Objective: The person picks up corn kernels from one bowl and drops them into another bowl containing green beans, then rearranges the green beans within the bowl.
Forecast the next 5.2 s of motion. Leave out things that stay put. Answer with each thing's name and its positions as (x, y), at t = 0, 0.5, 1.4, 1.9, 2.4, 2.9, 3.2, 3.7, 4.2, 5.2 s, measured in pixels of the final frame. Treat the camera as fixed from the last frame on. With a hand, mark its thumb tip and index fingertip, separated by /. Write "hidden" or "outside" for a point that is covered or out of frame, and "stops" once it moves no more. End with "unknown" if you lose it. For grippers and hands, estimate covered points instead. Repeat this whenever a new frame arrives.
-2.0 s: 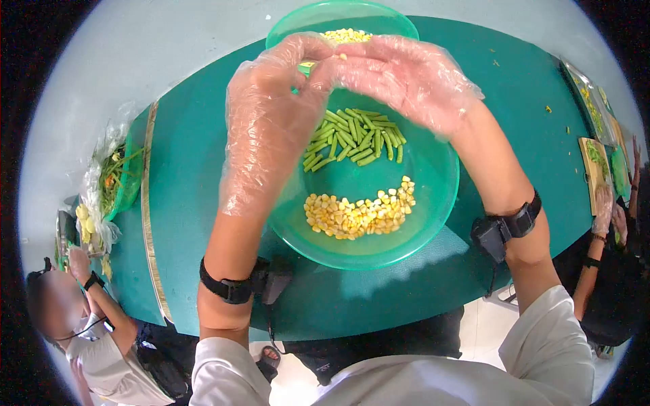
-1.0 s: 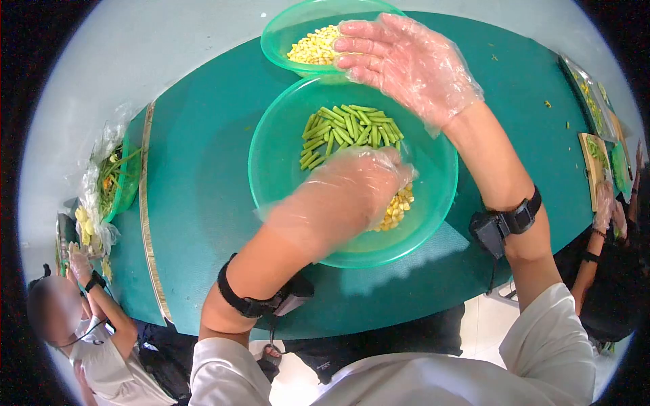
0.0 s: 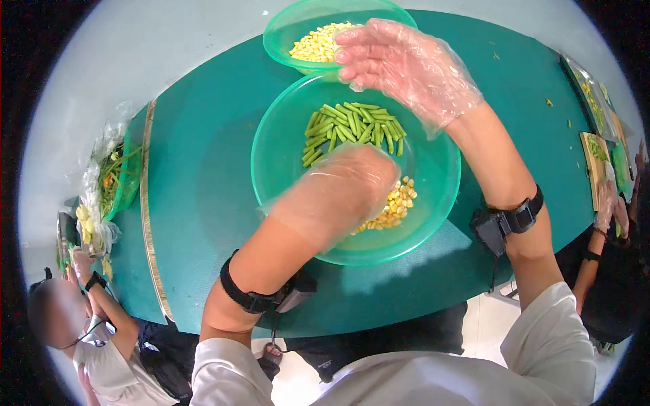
left hand: (382, 189)/(377, 184) (380, 184)/(369, 182) (389, 178)/(372, 181) (342, 83)/(329, 76) (351, 114)/(351, 105) (378, 190)/(374, 180) (375, 191)/(371, 183) (390, 147)/(375, 147) (336, 68)/(337, 78) (334, 67)/(333, 72)
right hand: (374, 24)/(342, 44) (372, 26)/(340, 45) (371, 28)/(343, 44) (354, 59)/(328, 71) (374, 24)/(343, 37) (394, 24)/(370, 18) (395, 21)/(365, 15) (376, 31)/(343, 35) (339, 68)/(328, 61) (340, 70)/(333, 65)

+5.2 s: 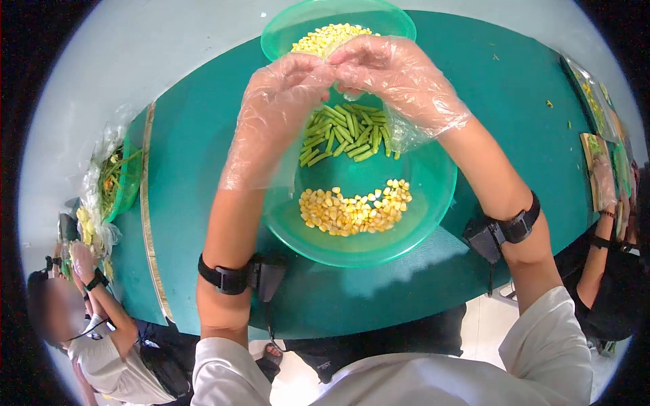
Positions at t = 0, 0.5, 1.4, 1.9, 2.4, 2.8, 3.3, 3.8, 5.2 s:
left hand: (331, 70)/(330, 75) (351, 104)/(343, 105) (344, 199)/(345, 190) (346, 164)/(345, 159) (350, 170)/(346, 166) (348, 159)/(345, 155) (325, 80)/(319, 81) (350, 126)/(342, 122) (326, 69)/(327, 73)
right hand: (336, 74)/(330, 68) (361, 38)/(355, 30) (354, 43)/(346, 50) (342, 54)/(330, 62) (335, 72)/(326, 79) (333, 74)/(324, 87) (333, 81)/(323, 81) (368, 37)/(365, 33) (345, 72)/(330, 64)

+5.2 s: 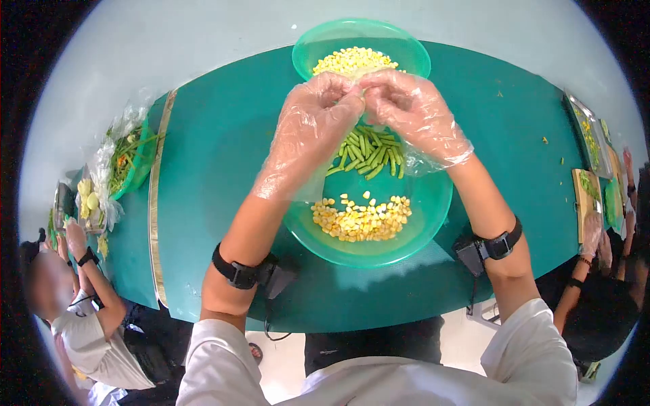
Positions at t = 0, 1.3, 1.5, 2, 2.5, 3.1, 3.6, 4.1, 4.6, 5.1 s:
pile of cut green beans: (368, 152) (368, 152) (368, 152) (368, 152) (368, 152) (368, 152) (368, 152) (368, 152) (337, 165) (334, 168)
left hand: (354, 96)/(353, 98) (361, 193)/(357, 190) (378, 166)/(368, 163) (353, 99)/(348, 99) (337, 86)/(332, 79) (338, 88)/(334, 85) stops
right hand: (369, 100)/(357, 91) (392, 76)/(381, 72) (390, 74)/(380, 72) (370, 99)/(365, 91) (363, 133)/(350, 124) (364, 147)/(357, 137) (359, 150)/(350, 140) (353, 145)/(355, 134) (365, 154)/(348, 139) (361, 157)/(336, 147)

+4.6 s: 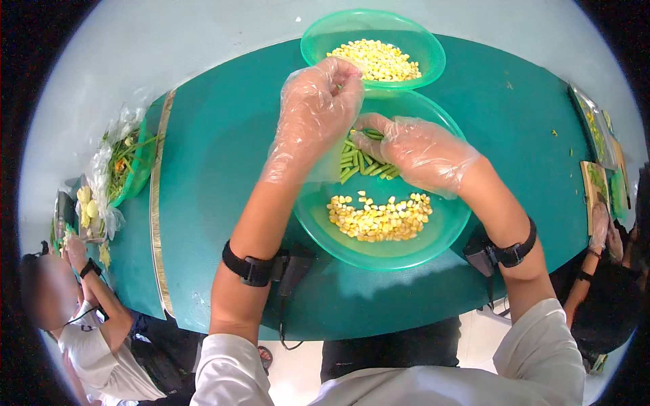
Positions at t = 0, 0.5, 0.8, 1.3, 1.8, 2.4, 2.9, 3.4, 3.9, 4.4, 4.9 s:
yellow corn kernel: (352, 132) (355, 134) (355, 147) (354, 165) (354, 165) (354, 165) (354, 165) (354, 165) (354, 165) (354, 165) hidden
pile of cut green beans: (364, 161) (363, 164) (351, 172) (351, 172) (351, 172) (351, 172) (351, 172) (351, 172) (354, 154) (362, 138) (360, 140)
left hand: (357, 76)/(349, 75) (357, 77)/(351, 76) (360, 79)/(351, 75) (357, 76)/(349, 75) (355, 74)/(348, 74) (354, 74)/(346, 75) (345, 66)/(341, 68) (337, 61)/(340, 68) (338, 64)/(338, 72) stops
right hand: (383, 150)/(364, 134) (380, 153)/(353, 143) (385, 145)/(359, 135) (380, 135)/(377, 132) (371, 143)/(368, 139) (360, 145)/(359, 140) (388, 70)/(383, 61) (362, 192)/(351, 192) (394, 159)/(385, 163) (399, 158)/(394, 158) (387, 167)/(363, 166)

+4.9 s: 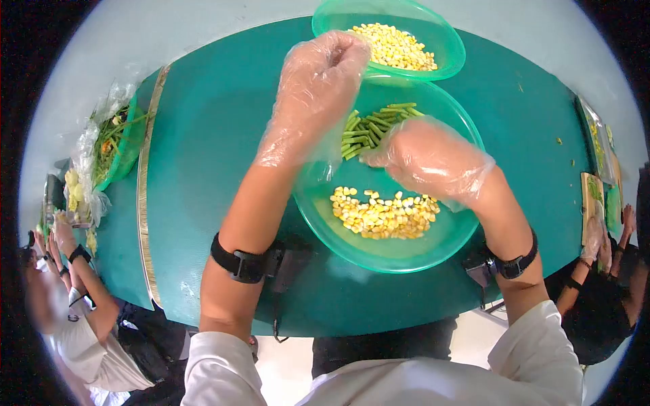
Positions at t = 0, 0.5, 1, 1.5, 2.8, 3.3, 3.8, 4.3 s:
pile of cut green beans: (372, 130) (389, 133) stops
left hand: (360, 49)/(357, 56) (361, 46)/(358, 56) (368, 52)/(363, 59) (370, 51)/(365, 60) (375, 48)/(365, 63) (420, 196)/(421, 185) (407, 220)/(435, 194) (401, 210)/(409, 197)
right hand: (398, 160)/(372, 157) (385, 171)/(367, 165) (396, 173)/(393, 170) (395, 174)/(394, 171) (472, 57)/(461, 49) (403, 101)/(392, 95) (400, 103)/(393, 96) (398, 110)/(391, 102)

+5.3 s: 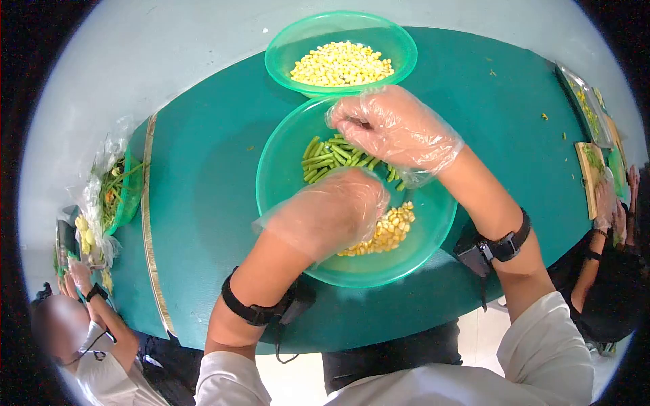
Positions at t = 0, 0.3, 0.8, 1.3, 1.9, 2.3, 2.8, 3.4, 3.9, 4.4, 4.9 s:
yellow corn kernel: hidden hidden (329, 90) (339, 95) (340, 96) (341, 96) (343, 96) hidden hidden hidden hidden
left hand: (367, 219)/(368, 212) (374, 218)/(376, 211) (336, 100)/(331, 95) (340, 104)/(339, 101) (348, 123)/(349, 96) (340, 110)/(336, 84) (333, 95)/(328, 79) (353, 203)/(346, 193) (342, 206)/(345, 189) (343, 211)/(346, 195) (331, 90)/(325, 83)
right hand: (344, 127)/(340, 125) (346, 120)/(341, 116) (355, 90)/(346, 85) (344, 101)/(346, 95) (352, 94)/(359, 88) (373, 70)/(369, 56) (347, 104)/(338, 87) (366, 83)/(358, 66) (358, 86)/(355, 77) (358, 88)/(353, 80) (355, 85)/(346, 75)

